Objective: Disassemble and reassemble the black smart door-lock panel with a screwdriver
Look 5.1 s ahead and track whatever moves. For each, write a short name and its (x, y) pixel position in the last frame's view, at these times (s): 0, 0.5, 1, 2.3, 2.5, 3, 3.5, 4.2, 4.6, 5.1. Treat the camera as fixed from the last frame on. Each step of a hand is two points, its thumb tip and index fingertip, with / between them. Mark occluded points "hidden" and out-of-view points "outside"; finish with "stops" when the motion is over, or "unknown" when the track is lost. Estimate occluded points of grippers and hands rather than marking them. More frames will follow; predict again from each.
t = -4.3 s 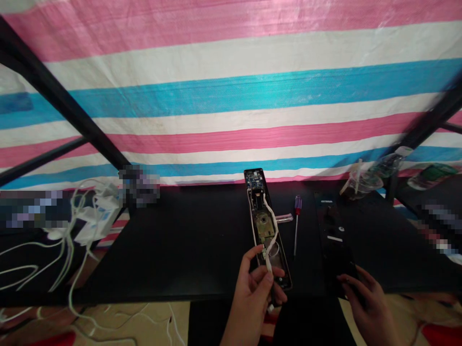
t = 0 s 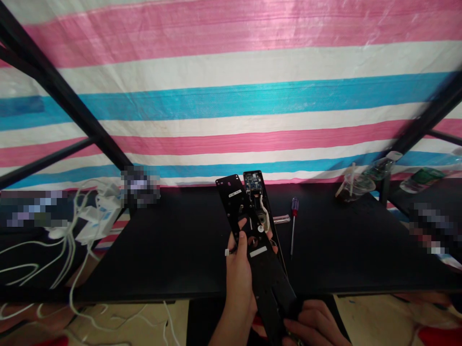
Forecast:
black lock cover plate: (256, 252) (256, 253) (258, 255) (271, 247) (272, 247) (271, 252) (267, 223) (263, 227) stops
white lock cable: (265, 217) (265, 218) (266, 219) (268, 233) (274, 233) (273, 234) (287, 241) (285, 235) stops
left hand: (250, 228)/(243, 219) (249, 229)/(244, 221) (252, 230)/(246, 221) (269, 242)/(256, 220) (257, 258)/(246, 229) (260, 253)/(262, 255) (288, 302)/(288, 291) (253, 231)/(249, 220) stops

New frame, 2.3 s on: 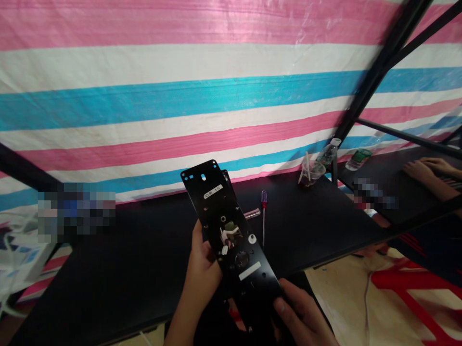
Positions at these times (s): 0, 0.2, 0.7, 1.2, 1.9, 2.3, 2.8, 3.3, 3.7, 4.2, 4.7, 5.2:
black lock cover plate: (235, 248) (239, 247) (240, 252) (235, 224) (233, 228) (234, 228) stops
white lock cable: (230, 235) (235, 233) (228, 237) (246, 240) (246, 234) stops
left hand: (232, 244)/(219, 224) (218, 264)/(205, 237) (217, 259)/(218, 261) (251, 300)/(252, 289) (223, 234)/(220, 224) (223, 233)/(219, 224) (225, 233)/(220, 223) (229, 232)/(218, 219) (229, 232)/(227, 221) stops
right hand: (280, 301)/(267, 282) (280, 300)/(268, 287) (272, 297)/(261, 290) (248, 237)/(249, 250) (253, 240)/(246, 228) (253, 237)/(245, 228) (250, 238)/(244, 222) (242, 228)/(236, 213) (223, 197)/(218, 194) (220, 199)/(221, 197) (220, 202)/(220, 193) (251, 280)/(252, 284)

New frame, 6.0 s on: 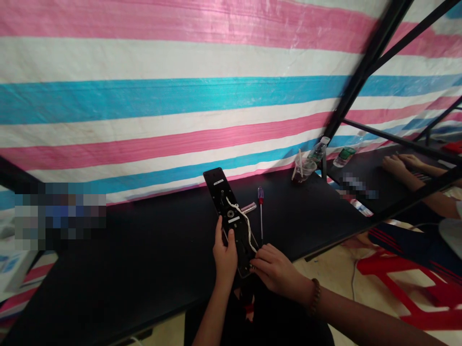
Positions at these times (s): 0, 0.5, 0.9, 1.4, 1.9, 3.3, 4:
purple-handled screwdriver: (261, 209) (261, 209) (261, 209) (261, 209) (256, 205) (273, 182) (255, 187)
small packet with black label: hidden hidden (80, 221) (51, 207) hidden hidden hidden
small screw: hidden hidden hidden hidden hidden (224, 232) (212, 236)
left hand: (229, 229)/(222, 216) (228, 233)/(217, 220) (114, 229)/(104, 228) (59, 221)/(42, 214) (191, 243)/(191, 240) (224, 231)/(222, 235) (210, 231)/(212, 236)
right hand: (252, 268)/(250, 269) (251, 269)/(250, 268) (251, 286)/(252, 263) (267, 231)/(265, 229) (256, 207)/(259, 207) (272, 203)/(270, 203) (251, 231)/(245, 231)

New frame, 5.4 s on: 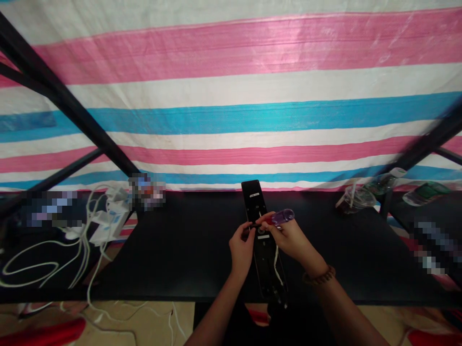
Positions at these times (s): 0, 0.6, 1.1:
purple-handled screwdriver: (276, 219) (264, 223) (265, 224)

